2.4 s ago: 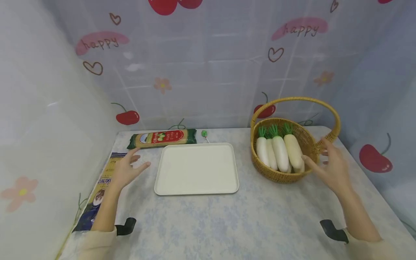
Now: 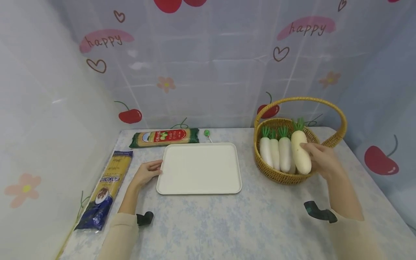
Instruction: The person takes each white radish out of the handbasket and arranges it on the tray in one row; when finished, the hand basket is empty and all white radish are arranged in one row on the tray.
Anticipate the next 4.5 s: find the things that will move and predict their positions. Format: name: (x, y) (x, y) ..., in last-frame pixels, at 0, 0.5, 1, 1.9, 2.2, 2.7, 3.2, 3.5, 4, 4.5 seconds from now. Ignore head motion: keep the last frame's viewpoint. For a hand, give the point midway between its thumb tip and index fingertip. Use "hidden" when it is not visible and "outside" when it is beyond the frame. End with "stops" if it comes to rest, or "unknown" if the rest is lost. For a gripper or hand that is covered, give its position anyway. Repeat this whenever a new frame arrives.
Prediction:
cream-colored radish with green top: (275, 165) (260, 174) (226, 171) (189, 168) (183, 168) (178, 168) stops

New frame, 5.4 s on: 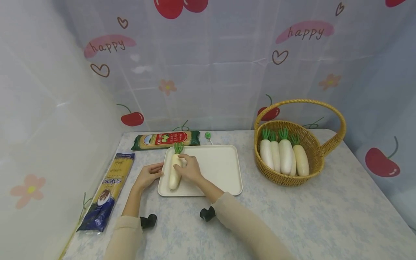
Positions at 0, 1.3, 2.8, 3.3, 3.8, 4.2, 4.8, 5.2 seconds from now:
white radish with green top: (286, 157) (286, 157) (286, 157) (286, 157) (287, 156) (288, 153) (293, 150) (291, 154)
right hand: (178, 161) (242, 155) (291, 145) (289, 145) (292, 144) (294, 141) (300, 137) (298, 142)

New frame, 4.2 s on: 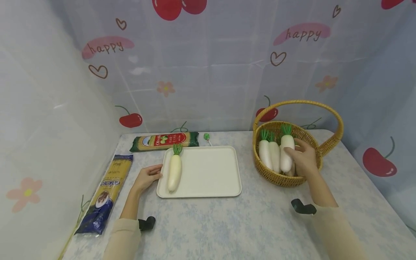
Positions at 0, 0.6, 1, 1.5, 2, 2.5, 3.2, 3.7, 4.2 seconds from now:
white radish with green top: (287, 153) (292, 150) (290, 155) (281, 168) (267, 177) (253, 178) (238, 179) (228, 177) (219, 175)
right hand: (293, 142) (298, 138) (296, 143) (287, 155) (271, 164) (257, 165) (241, 166) (231, 164) (221, 163)

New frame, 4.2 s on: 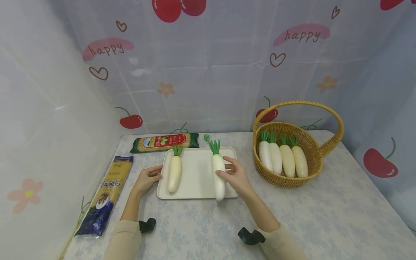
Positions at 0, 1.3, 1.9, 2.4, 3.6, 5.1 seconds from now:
white radish with green top: (218, 176) (195, 172) (189, 172) (186, 173) stops
right hand: (221, 164) (199, 160) (193, 161) (191, 162) (189, 166) (193, 168)

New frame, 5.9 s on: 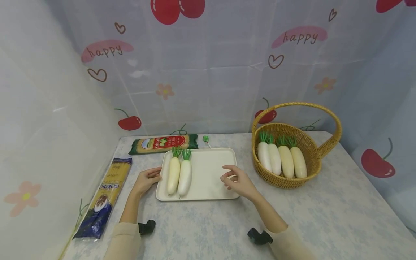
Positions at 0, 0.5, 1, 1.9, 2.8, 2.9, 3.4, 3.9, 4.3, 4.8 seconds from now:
right hand: (224, 172) (255, 166) (284, 155) (300, 147) (298, 146) (299, 146) (297, 150) (298, 150) (299, 150) (301, 145)

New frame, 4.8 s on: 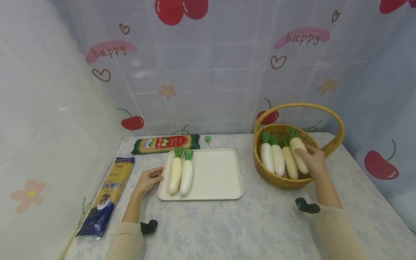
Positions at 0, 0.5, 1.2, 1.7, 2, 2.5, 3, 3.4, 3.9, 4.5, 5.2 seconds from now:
cream-colored radish with green top: (300, 155) (296, 153) (278, 165) (261, 174) (252, 177) (239, 176) (227, 176) (220, 175) (211, 175) (204, 173) (200, 174)
right hand: (303, 146) (300, 146) (282, 155) (265, 164) (254, 166) (241, 167) (230, 167) (221, 166) (213, 166) (206, 165) (204, 165)

